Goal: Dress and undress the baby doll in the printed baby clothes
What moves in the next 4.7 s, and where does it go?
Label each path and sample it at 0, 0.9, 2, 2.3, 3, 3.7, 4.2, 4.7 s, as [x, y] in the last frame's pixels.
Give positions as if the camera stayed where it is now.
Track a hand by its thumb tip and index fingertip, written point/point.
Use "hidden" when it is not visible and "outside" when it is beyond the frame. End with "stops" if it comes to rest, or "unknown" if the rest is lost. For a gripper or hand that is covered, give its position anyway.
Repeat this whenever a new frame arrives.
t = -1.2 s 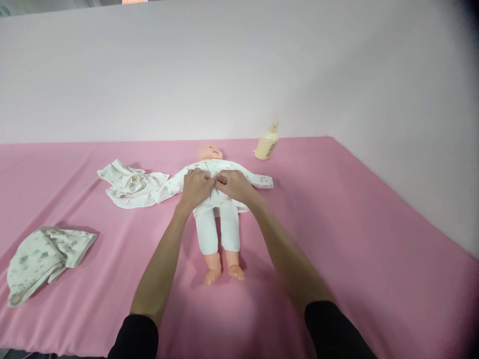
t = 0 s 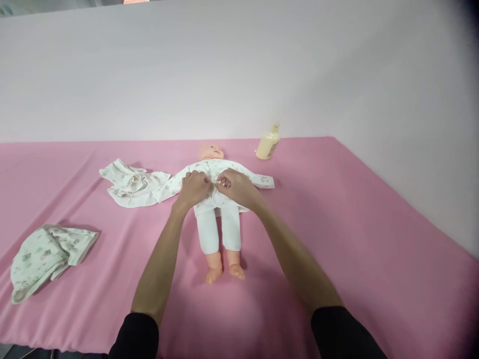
left hand: [208, 184]/[208, 187] [202, 204]/[208, 201] [192, 216]/[198, 207] [191, 218]/[189, 206] [190, 225]/[190, 230] [128, 209]/[118, 197] [129, 205]/[117, 194] [62, 256]/[34, 255]
right hand: [219, 187]/[218, 186] [220, 201]/[214, 203] [245, 211]/[240, 209] [241, 215]/[243, 215] [243, 218]/[249, 228] stops

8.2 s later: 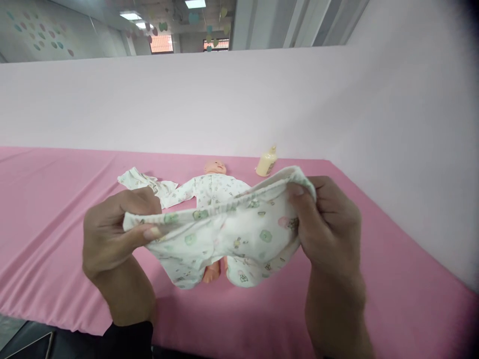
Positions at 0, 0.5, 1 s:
printed baby pants: [225, 234] [202, 250] [213, 288]
left hand: [158, 222]/[149, 224] [109, 271]/[124, 245] [236, 300]/[220, 282]

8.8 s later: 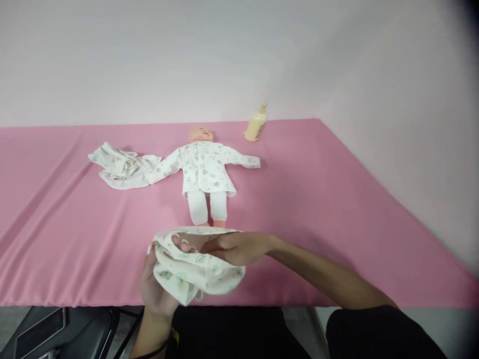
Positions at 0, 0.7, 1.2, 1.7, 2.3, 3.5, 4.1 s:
printed baby pants: [196, 267] [188, 273] [189, 284] [224, 282] [224, 274] [223, 271] [218, 272]
left hand: [159, 242]/[171, 240] [134, 265]/[161, 237] [138, 272]/[145, 246] [184, 270]/[185, 256] [185, 257]/[190, 246] [186, 257]/[188, 241] [176, 266]/[178, 246]
right hand: [207, 253]/[204, 265] [193, 319]/[190, 298] [214, 308]/[200, 294] [246, 261]/[258, 268] [241, 232]/[245, 240] [202, 228]/[201, 233] [203, 227]/[195, 232]

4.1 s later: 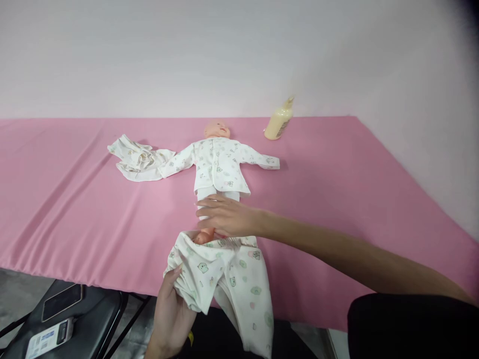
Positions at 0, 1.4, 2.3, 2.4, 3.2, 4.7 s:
printed baby pants: [225, 274] [233, 268] [231, 278] [231, 278] [232, 258] [223, 236]
left hand: [183, 262]/[186, 242] [202, 229]/[205, 218] [202, 231]/[207, 222] [203, 231]/[207, 222] [203, 229]/[208, 217] [198, 223]/[201, 208]
right hand: [213, 226]/[204, 230] [211, 240]/[207, 238] [217, 248]/[202, 230] [217, 248]/[204, 231] [222, 215]/[215, 214] [221, 199]/[217, 197]

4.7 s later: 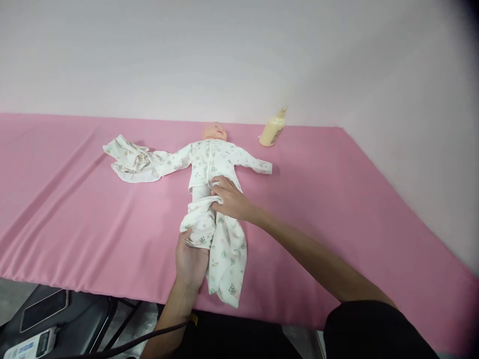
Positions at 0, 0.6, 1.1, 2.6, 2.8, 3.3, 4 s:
left hand: [194, 226]/[198, 211] [196, 221]/[202, 212] [195, 226]/[199, 211] [208, 243]/[205, 235] [210, 236]/[206, 233] [197, 236]/[196, 245] [200, 236]/[201, 239]
right hand: [217, 202]/[214, 200] [208, 208]/[201, 201] [208, 204]/[205, 200] [210, 200]/[206, 196] [209, 201]/[205, 198] [210, 190]/[209, 192] [231, 219]/[235, 217]

